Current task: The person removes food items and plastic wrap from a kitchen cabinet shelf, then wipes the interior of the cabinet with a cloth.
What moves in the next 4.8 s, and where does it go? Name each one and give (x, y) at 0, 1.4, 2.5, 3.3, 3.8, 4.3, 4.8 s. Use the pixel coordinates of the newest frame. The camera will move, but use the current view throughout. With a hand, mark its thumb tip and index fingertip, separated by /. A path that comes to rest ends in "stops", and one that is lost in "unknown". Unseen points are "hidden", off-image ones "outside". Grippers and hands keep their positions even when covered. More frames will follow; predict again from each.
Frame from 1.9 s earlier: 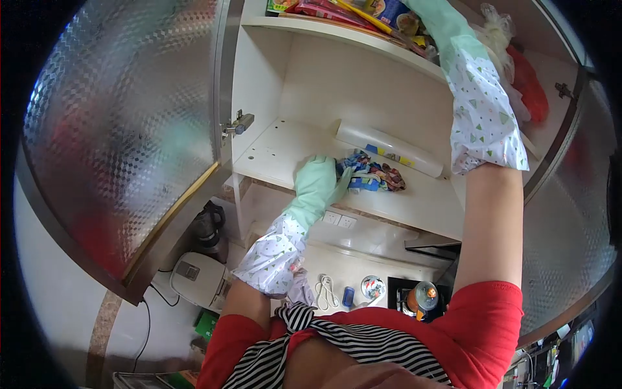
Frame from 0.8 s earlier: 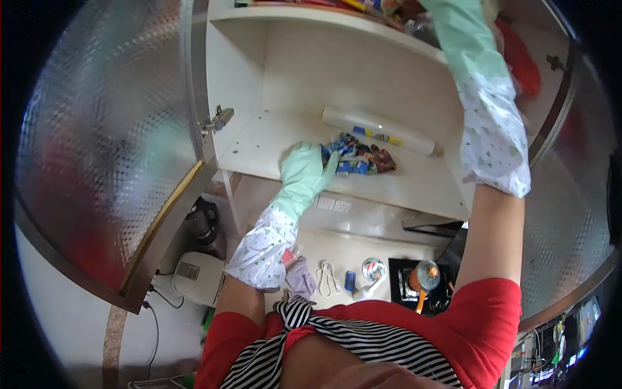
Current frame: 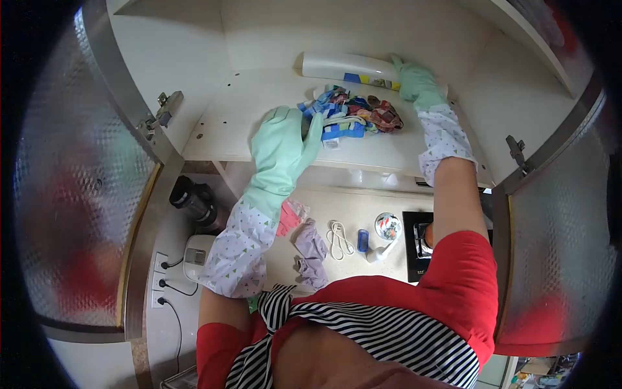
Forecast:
roll of plastic wrap: (367, 72) (228, 225) (234, 241) (230, 249) (207, 280) (204, 255) (204, 281)
multicolored patterned cloth: (352, 113) (331, 115) (381, 142) (376, 94) (437, 99) (315, 87) (252, 83)
left hand: (316, 117)/(301, 128) (251, 251)/(242, 210) (248, 259)/(243, 229) (253, 268)/(241, 234) (226, 289)/(218, 271) (227, 282)/(217, 270) (236, 303)/(213, 284)
right hand: (409, 89)/(397, 57) (329, 128)/(353, 98) (368, 121)/(376, 124) (388, 109)/(389, 96) (424, 89)/(429, 86) (304, 79)/(302, 72) (231, 89)/(237, 69)

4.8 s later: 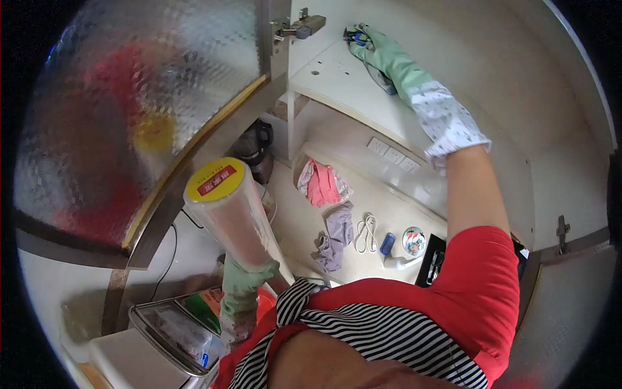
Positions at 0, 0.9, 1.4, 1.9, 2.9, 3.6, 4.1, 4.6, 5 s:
roll of plastic wrap: (238, 226) (231, 231) (227, 233) (246, 218) (234, 228) (252, 219) (271, 213) (267, 214) (248, 217)
multicolored patterned cloth: (367, 51) (382, 58) (344, 60) (389, 88) (357, 66) (331, 89) (406, 98) (389, 96) (423, 98)
left hand: (274, 266)/(252, 234) (270, 276)/(248, 237) (269, 276)/(247, 242) (284, 262)/(269, 226) (271, 267)/(246, 236) (286, 260)/(275, 228) (301, 260)/(291, 224) (302, 260)/(290, 226) (282, 258)/(262, 229)
right hand: (355, 46)/(364, 30) (387, 42)/(395, 37) (326, 44)/(339, 48) (382, 79)/(380, 86) (340, 62)/(330, 57) (300, 78)/(313, 68) (387, 92)/(377, 76) (364, 85)/(357, 77) (402, 94)/(409, 92)

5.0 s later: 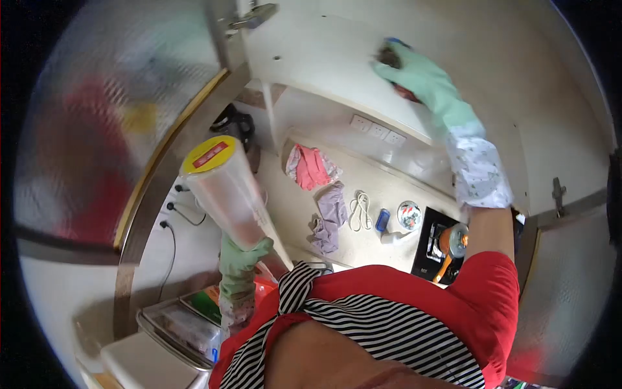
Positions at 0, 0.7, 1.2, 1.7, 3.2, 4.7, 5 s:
roll of plastic wrap: (233, 204) (272, 190) (286, 188) (284, 188) (263, 205) (254, 210) (239, 218)
multicolored patterned cloth: (397, 66) (474, 126) (508, 144) (493, 108) (451, 75) (515, 127) (494, 102)
left hand: (270, 242)/(248, 215) (299, 234)/(291, 194) (312, 236)/(299, 189) (307, 227)/(297, 184) (284, 242)/(275, 193) (274, 236)/(257, 208) (258, 242)/(242, 216)
right hand: (374, 64)/(382, 62) (477, 126)/(476, 111) (533, 137)/(530, 139) (493, 112)/(497, 100) (448, 82)/(452, 74) (510, 117)/(517, 118) (478, 97)/(481, 95)

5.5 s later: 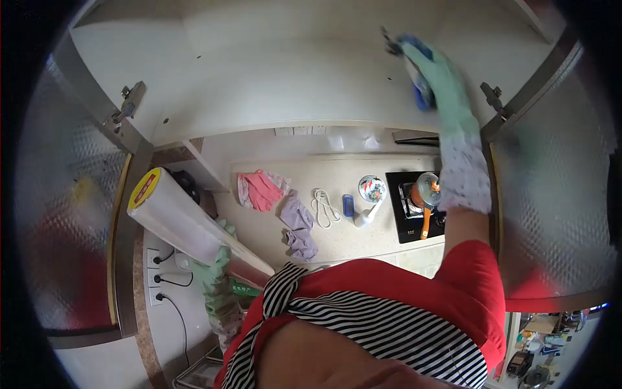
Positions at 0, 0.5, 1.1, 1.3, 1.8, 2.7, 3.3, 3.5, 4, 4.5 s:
roll of plastic wrap: (194, 231) (193, 234) (193, 249) (186, 248) (189, 252) (191, 250) (187, 246) (187, 241) (192, 252) (190, 239)
multicolored patterned cloth: (416, 70) (232, 72) (416, 59) (385, 54) (233, 50) (233, 58) (228, 71) (208, 62) (194, 73) (185, 96)
left hand: (226, 251)/(210, 223) (220, 251)/(202, 236) (214, 261)/(199, 250) (216, 260)/(203, 249) (222, 264)/(199, 254) (226, 263)/(201, 254) (225, 263)/(198, 250) (224, 257)/(204, 246) (230, 270)/(208, 254) (229, 258)/(201, 244)
right hand: (401, 50)/(407, 52) (228, 80)/(234, 68) (404, 51)/(407, 55) (367, 48)/(374, 52) (224, 56)/(220, 47) (223, 64)/(227, 49) (213, 92)/(226, 57) (196, 83)/(208, 49) (188, 84)/(189, 73) (189, 105)/(179, 100)

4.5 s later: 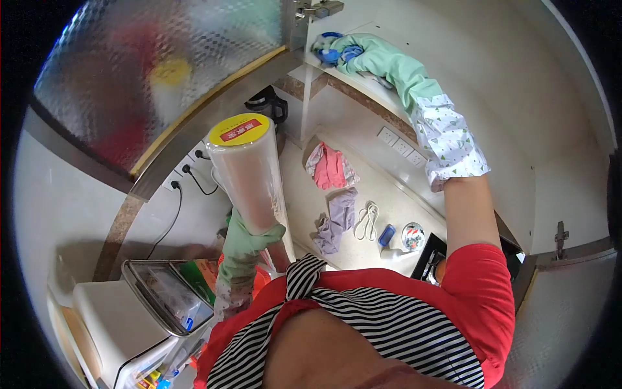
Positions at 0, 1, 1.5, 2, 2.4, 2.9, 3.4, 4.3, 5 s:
roll of plastic wrap: (255, 187) (257, 182) (252, 176) (248, 183) (223, 196) (234, 172) (240, 166) (224, 193) (235, 180)
multicolored patterned cloth: (342, 54) (429, 84) (382, 70) (437, 51) (406, 44) (453, 99) (439, 88) (440, 72) (425, 66)
left hand: (280, 229)/(261, 197) (288, 232)/(273, 197) (281, 224)/(268, 190) (274, 227)/(258, 199) (253, 233)/(237, 206) (261, 218)/(246, 185) (269, 213)/(262, 184) (255, 233)/(242, 204) (267, 224)/(247, 196)
right hand: (341, 66)/(332, 52) (435, 64)/(447, 65) (399, 81)/(407, 68) (423, 43)/(433, 50) (404, 46)/(408, 38) (465, 87)/(456, 67) (428, 87)/(452, 85) (435, 66)/(432, 59) (425, 63)/(428, 52)

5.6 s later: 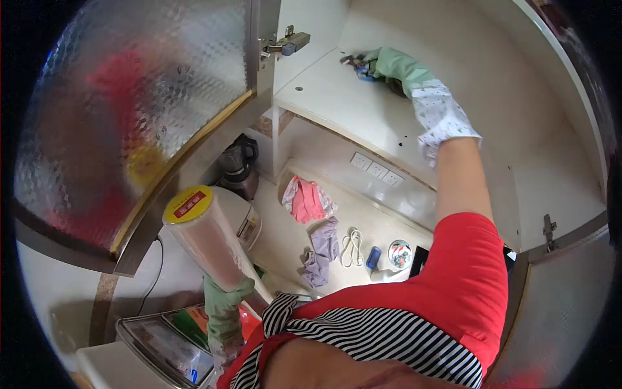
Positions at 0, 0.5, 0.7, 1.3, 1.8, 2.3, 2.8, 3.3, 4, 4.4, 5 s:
roll of plastic wrap: (214, 248) (214, 230) (223, 224) (216, 232) (241, 135) (261, 139) (318, 122) (358, 56) (329, 69) (313, 78) (313, 78)
multicolored patterned cloth: (371, 70) (415, 98) (397, 98) (350, 73) (420, 134) (433, 125) (403, 131) (394, 135) (424, 216) (401, 242) (394, 166)
left hand: (248, 283)/(230, 257) (255, 274)/(231, 248) (266, 274)/(244, 244) (257, 279)/(237, 252) (294, 198)/(275, 141) (311, 158)/(302, 134) (410, 110)/(388, 94) (385, 85)/(372, 69) (411, 128)/(414, 98) (309, 226)/(313, 217) (285, 238)/(290, 231)
right hand: (369, 73)/(364, 65) (409, 86)/(406, 77) (394, 94)/(388, 83) (354, 82)/(341, 68) (435, 142)/(419, 136) (420, 123)/(429, 108) (389, 157)/(389, 119) (392, 156)/(388, 144) (422, 226)/(420, 210) (399, 235)/(405, 223) (398, 170)/(397, 148)

